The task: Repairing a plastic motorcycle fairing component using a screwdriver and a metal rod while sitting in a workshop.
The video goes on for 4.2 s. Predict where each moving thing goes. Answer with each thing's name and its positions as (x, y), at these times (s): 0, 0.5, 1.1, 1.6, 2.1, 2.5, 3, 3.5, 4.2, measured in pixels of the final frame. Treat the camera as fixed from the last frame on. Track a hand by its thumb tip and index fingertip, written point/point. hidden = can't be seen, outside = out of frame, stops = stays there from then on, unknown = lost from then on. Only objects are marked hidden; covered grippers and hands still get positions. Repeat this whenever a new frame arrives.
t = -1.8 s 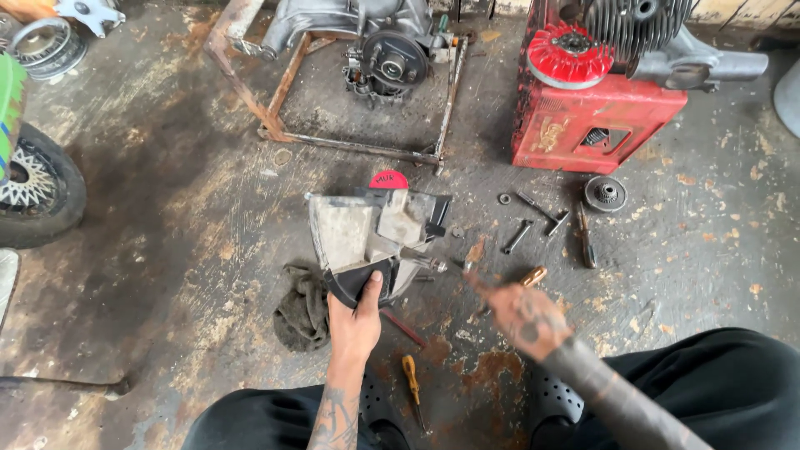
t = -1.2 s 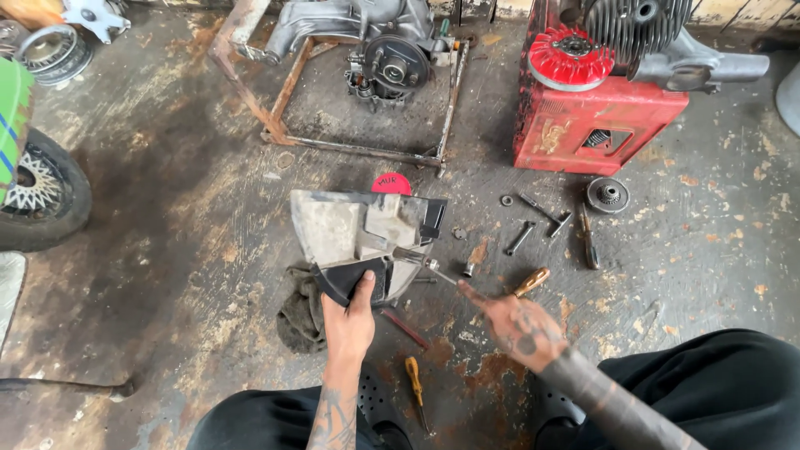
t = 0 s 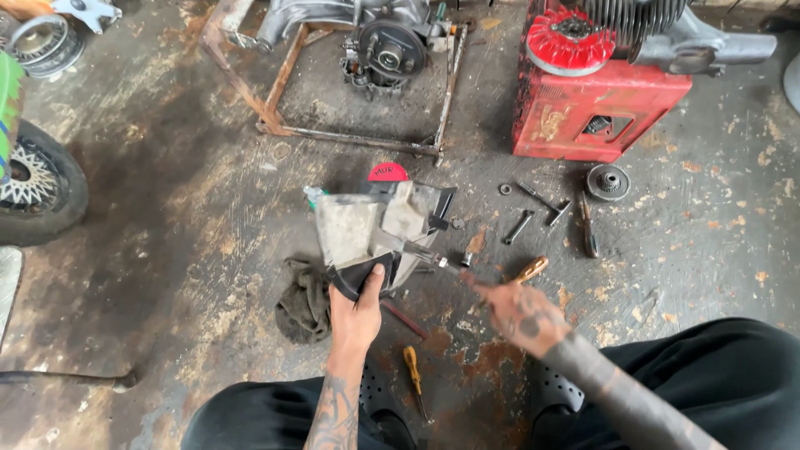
grey and black plastic fairing panel: (378, 234) (409, 235) (401, 235) (396, 234) (397, 234) (394, 234) (408, 226) (398, 222) (387, 231)
long thin screwdriver-like metal tool: (465, 276) (454, 287) (444, 300) (450, 291) (441, 303) (446, 298) (444, 305) (442, 302) (455, 284)
left hand: (380, 270)/(382, 276) (394, 272)/(394, 295) (391, 278)/(391, 275) (387, 276)/(385, 278) (386, 273)/(383, 275) (385, 259)/(385, 293) (403, 268)/(403, 259) (392, 265)/(392, 252) (385, 268)/(388, 277)
right hand: (492, 301)/(459, 275) (485, 317)/(464, 298) (480, 325)/(446, 302) (478, 320)/(455, 310) (474, 323)/(447, 306) (471, 313)/(456, 305) (476, 325)/(446, 303) (475, 323)/(443, 296) (485, 312)/(456, 286)

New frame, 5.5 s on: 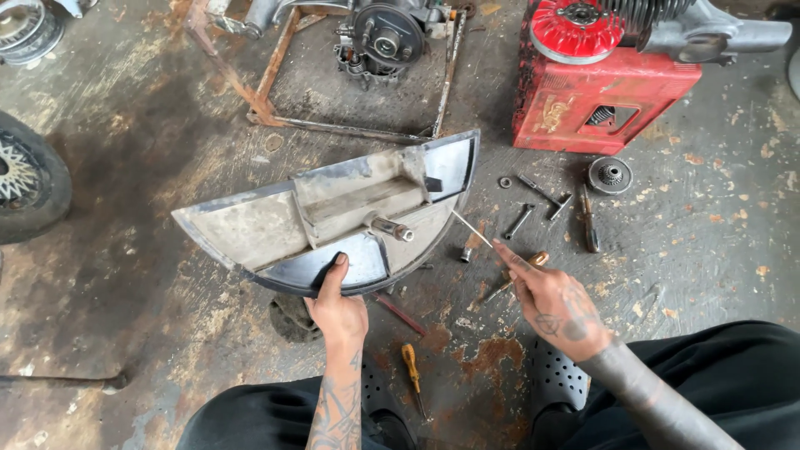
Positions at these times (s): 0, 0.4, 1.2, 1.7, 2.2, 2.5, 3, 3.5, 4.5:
grey and black plastic fairing panel: (340, 215) (335, 216) (332, 224) (329, 228) (332, 231) (336, 228) (327, 226) (326, 227) (345, 231)
long thin screwdriver-like metal tool: (492, 245) (461, 269) (469, 252) (466, 247) (459, 252) (463, 248) (460, 251) (457, 255) (472, 234)
left hand: (345, 264)/(320, 255) (342, 267)/(330, 254) (340, 269)/(317, 260) (348, 277)/(328, 262) (362, 282)/(355, 271) (360, 283)/(353, 270) (344, 276)/(331, 266) (344, 276)/(334, 268) (369, 286)/(366, 273)
right hand: (515, 282)/(491, 247) (498, 299)/(471, 256) (495, 294)/(471, 253) (492, 291)/(469, 248) (482, 299)/(458, 255) (482, 295)/(464, 253) (482, 295)/(459, 254) (481, 295)/(457, 254) (498, 277)/(483, 227)

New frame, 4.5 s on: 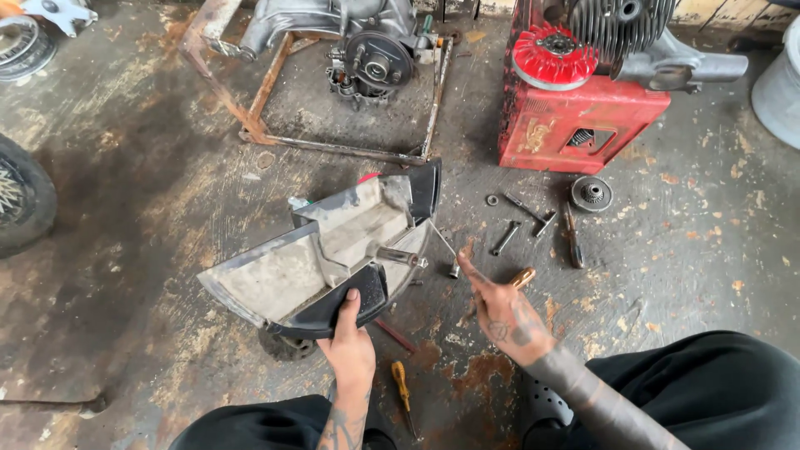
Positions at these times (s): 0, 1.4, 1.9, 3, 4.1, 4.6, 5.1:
left hand: (359, 308)/(355, 295) (333, 296)/(317, 283) (340, 299)/(334, 291) (346, 305)/(343, 297) (338, 306)/(339, 294) stops
right hand: (484, 296)/(467, 248) (487, 292)/(462, 250) (492, 295)/(464, 251) (491, 292)/(463, 256) (498, 288)/(468, 263) stops

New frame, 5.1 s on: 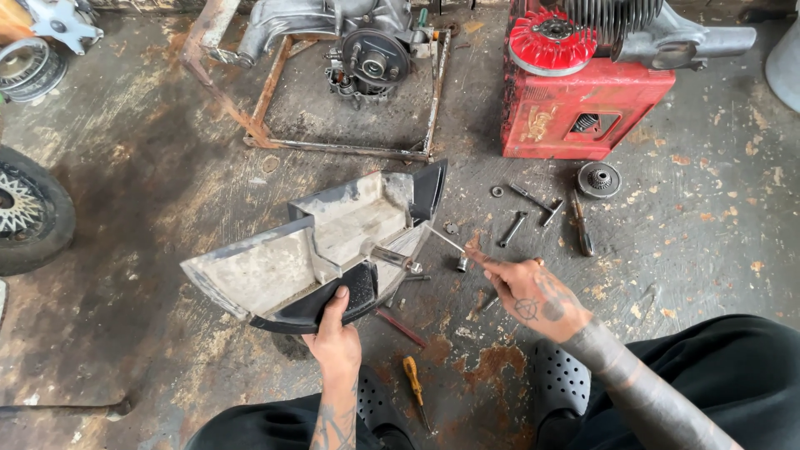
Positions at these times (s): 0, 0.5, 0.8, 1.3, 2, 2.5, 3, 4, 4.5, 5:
grey and black plastic fairing panel: (325, 249) (322, 248) (328, 249) (327, 249) (327, 250) (344, 253) (355, 254) (363, 250) stops
long thin screwdriver-like metal tool: (465, 251) (467, 250) (469, 248) (468, 251) (470, 250) (459, 262) (471, 275) (460, 273) (455, 287) (453, 294)
left hand: (342, 306)/(344, 292) (342, 304)/(343, 292) (342, 306)/(345, 292) (342, 306)/(345, 293) (343, 308)/(347, 294) (355, 297)/(356, 292) (362, 294)/(361, 291) (366, 287)/(368, 292) stops
right hand: (498, 279)/(468, 255) (500, 279)/(468, 251) (500, 277)/(473, 258) (500, 276)/(469, 248) (505, 277)/(471, 246) (504, 284)/(474, 254) (504, 283)/(479, 263) (483, 303)/(464, 290) (482, 320)/(464, 317) (482, 322)/(456, 306)

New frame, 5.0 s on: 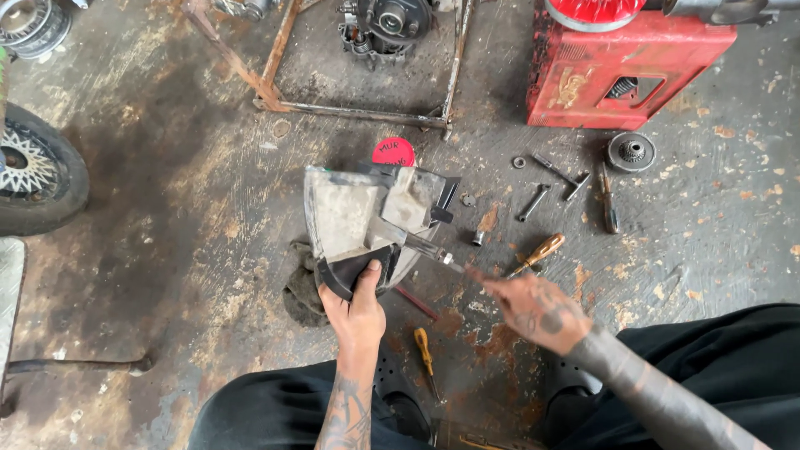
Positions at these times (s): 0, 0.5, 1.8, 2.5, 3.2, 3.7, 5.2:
grey and black plastic fairing panel: (376, 225) (382, 224) (363, 219) (416, 239) (405, 173) (384, 229) (417, 198)
long thin screwdriver-like metal tool: (468, 271) (465, 269) (517, 238) (542, 193) (538, 197) (526, 229) (495, 242)
left hand: (377, 265)/(381, 275) (380, 263)/(386, 278) (376, 263)/(370, 262) (377, 258)/(358, 251) (296, 252)/(339, 220) (318, 253)/(349, 227) (418, 264)/(416, 232)
right hand: (498, 301)/(471, 284) (499, 300)/(478, 285) (533, 257)/(528, 241) (539, 235)/(537, 229) (516, 236)/(522, 222) (511, 251)/(515, 237) (486, 271)/(485, 270)

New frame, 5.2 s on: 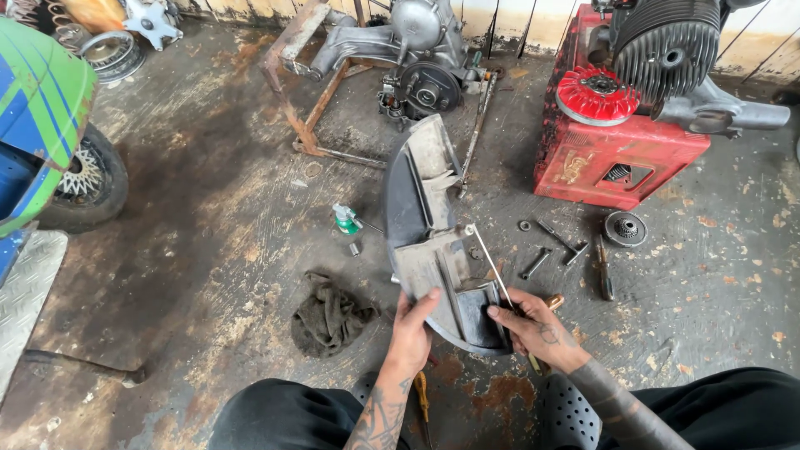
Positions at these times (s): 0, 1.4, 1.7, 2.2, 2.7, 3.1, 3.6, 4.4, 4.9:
grey and black plastic fairing panel: (438, 240) (441, 250) (443, 243) (447, 241) (447, 241) (454, 236) (451, 245) (459, 247) (459, 247)
long thin screwdriver-like metal tool: (502, 289) (490, 289) (486, 288) (486, 299) (488, 301) stops
left hand: (433, 297)/(432, 271) (435, 304)/(427, 266) (439, 306)/(433, 264) (443, 311)/(435, 262) (444, 312)/(438, 262) (449, 312)/(444, 264) (446, 313)/(438, 269) (439, 317)/(443, 268) (438, 313)/(443, 267)
right hand: (493, 314)/(491, 313) (521, 321)/(495, 284) (519, 328)/(493, 286) (508, 333)/(485, 298) (512, 335)/(486, 304) (509, 336)/(484, 301) (528, 336)/(497, 292) (535, 341)/(491, 299) (531, 336)/(490, 300)

